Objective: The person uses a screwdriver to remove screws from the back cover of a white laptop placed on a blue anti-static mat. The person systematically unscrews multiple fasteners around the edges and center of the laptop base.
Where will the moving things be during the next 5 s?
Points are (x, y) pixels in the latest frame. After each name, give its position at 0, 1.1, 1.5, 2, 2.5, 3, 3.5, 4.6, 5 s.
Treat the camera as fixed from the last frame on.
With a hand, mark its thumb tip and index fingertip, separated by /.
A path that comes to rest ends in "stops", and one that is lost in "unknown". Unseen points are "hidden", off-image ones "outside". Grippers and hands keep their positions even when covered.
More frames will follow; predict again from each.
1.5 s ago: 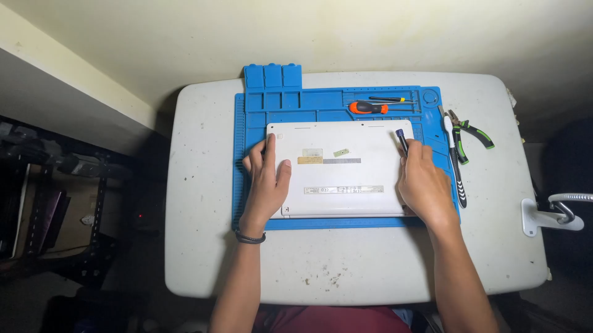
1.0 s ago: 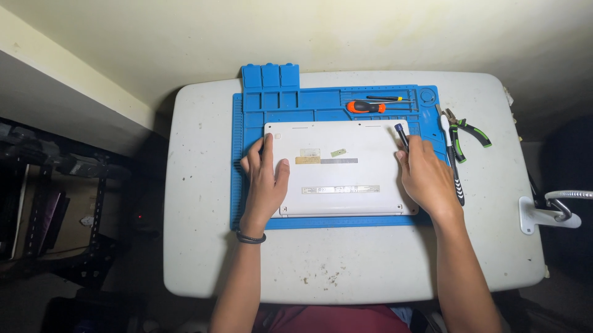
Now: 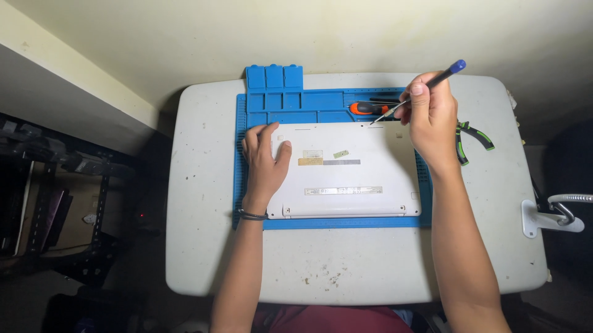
black precision screwdriver with blue cap: (415, 94) (384, 83) (387, 82) (388, 83) (392, 87) (389, 84) (389, 84) (395, 87) (397, 86)
right hand: (419, 82)/(413, 93) (389, 61)/(397, 50) (399, 66)/(392, 46) (401, 66)/(394, 72) (390, 69)/(404, 83) (403, 75)/(396, 82) (399, 68)/(386, 78) (392, 61)/(417, 66) (401, 65)/(404, 70)

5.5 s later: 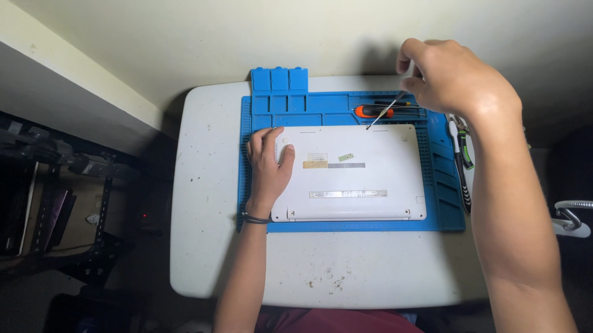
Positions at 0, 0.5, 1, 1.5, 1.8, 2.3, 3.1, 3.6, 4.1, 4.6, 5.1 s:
black precision screwdriver with blue cap: (402, 93) (407, 98) (377, 138) (369, 142) (346, 118) (313, 110) (289, 95) (273, 95) (281, 93) (275, 96) (269, 103)
left hand: (288, 147)/(283, 131) (293, 148)/(287, 129) (312, 149)/(315, 146) (329, 155)/(330, 145) (294, 153)/(274, 127) stops
right hand: (411, 81)/(407, 75) (426, 84)/(427, 85) (389, 129)/(393, 127) (366, 136)/(371, 133) (356, 115)/(354, 116) (323, 105)/(320, 104) (284, 84)/(296, 82) (254, 85)/(264, 83) (277, 90)/(287, 85) (283, 77)/(282, 83) (274, 82)/(277, 86)

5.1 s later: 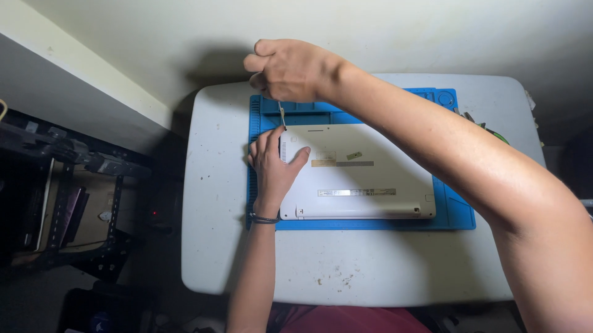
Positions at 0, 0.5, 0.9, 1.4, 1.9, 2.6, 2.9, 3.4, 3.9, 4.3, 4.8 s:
black precision screwdriver with blue cap: (279, 102) (282, 96) (283, 96) (278, 87) (281, 84) (281, 79) (275, 81) (269, 88) (278, 93) (277, 92) (283, 87)
left hand: (306, 150)/(285, 129) (306, 151)/(285, 128) (306, 149)/(285, 126) (278, 89)/(285, 82) (282, 87)/(280, 85) (289, 82)/(280, 93) (278, 89)/(281, 82) (282, 86)/(272, 99) (285, 91)/(282, 89) (281, 87)/(282, 88) (288, 86)/(287, 84)
right hand: (283, 80)/(287, 84) (287, 77)/(288, 83) (275, 90)/(287, 77) (272, 63)/(264, 63) (276, 59)/(261, 61) (286, 57)/(273, 61) (282, 62)/(263, 67) (291, 70)/(252, 65) (291, 70)/(259, 68) (276, 67)/(255, 59) (282, 64)/(265, 52)

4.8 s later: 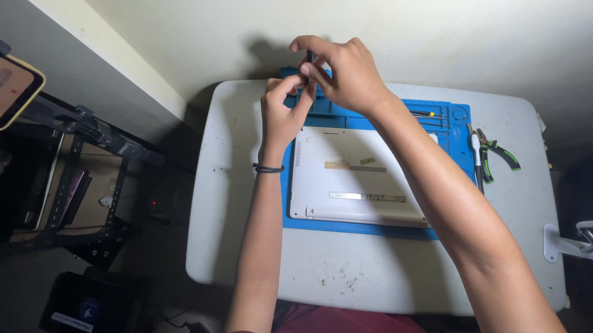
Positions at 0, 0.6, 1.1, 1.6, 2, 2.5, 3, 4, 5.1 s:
black precision screwdriver with blue cap: (308, 87) (301, 88) (307, 85) (311, 83) (310, 83) (310, 83) (345, 86) (402, 126) (440, 155)
left hand: (312, 87)/(311, 85) (309, 88)/(298, 91) (306, 87)/(313, 84) (317, 87)/(307, 90) (312, 87)/(315, 79) (310, 86)/(310, 82) (299, 124)/(309, 115) (349, 139)/(352, 129) (309, 144)/(298, 128)
right hand: (310, 64)/(295, 51) (324, 75)/(286, 54) (322, 71)/(294, 49) (315, 65)/(300, 47) (313, 68)/(298, 45) (314, 71)/(298, 49) (363, 62)/(367, 42) (428, 115)/(444, 95) (480, 146)/(489, 136)

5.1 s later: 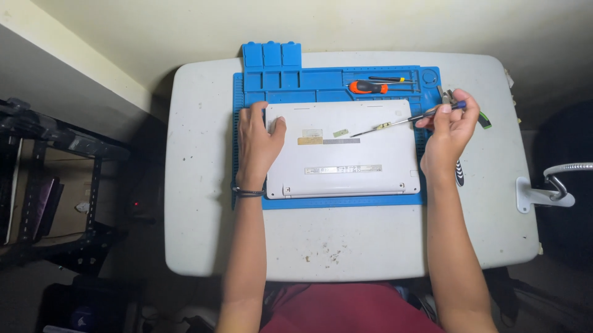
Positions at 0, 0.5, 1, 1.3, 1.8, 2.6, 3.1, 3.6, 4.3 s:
white laptop: (341, 149) (341, 150) (342, 128) (341, 127) (341, 125) (336, 125) (342, 132) stops
black precision screwdriver with blue cap: (411, 119) (401, 117) (405, 92) (400, 93) (382, 110) (374, 110) (407, 110) (405, 116) (406, 107)
left hand: (278, 120)/(266, 105) (277, 120)/(262, 104) (276, 95)/(262, 76) (277, 97)/(264, 75) (273, 115)/(267, 99) (278, 103)/(260, 69) (281, 112)/(285, 93) (276, 114)/(283, 96) (273, 113)/(271, 81)
right hand: (448, 105)/(457, 94) (432, 104)/(440, 92) (442, 78)/(452, 67) (438, 79)/(449, 67) (417, 98)/(430, 84) (411, 105)/(427, 92) (443, 98)/(449, 88) (436, 98)/(438, 88) (434, 88)/(436, 80)

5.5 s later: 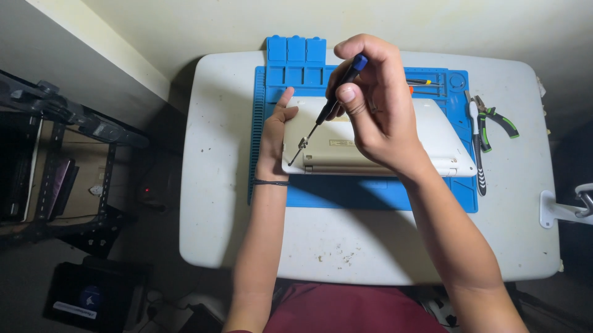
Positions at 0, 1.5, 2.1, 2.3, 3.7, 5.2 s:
black precision screwdriver with blue cap: (324, 113) (283, 108) (289, 109) (283, 105) (282, 104) (298, 108)
left hand: (295, 111)/(291, 89) (281, 133)/(280, 113) (278, 135)/(278, 116) (278, 138)/(277, 119) (295, 107)/(292, 88) (293, 109)/(289, 90)
right hand: (344, 86)/(344, 55) (270, 85)/(257, 85) (270, 79)/(298, 55) (301, 83)/(244, 56) (279, 73)/(249, 64) (309, 95)/(296, 77)

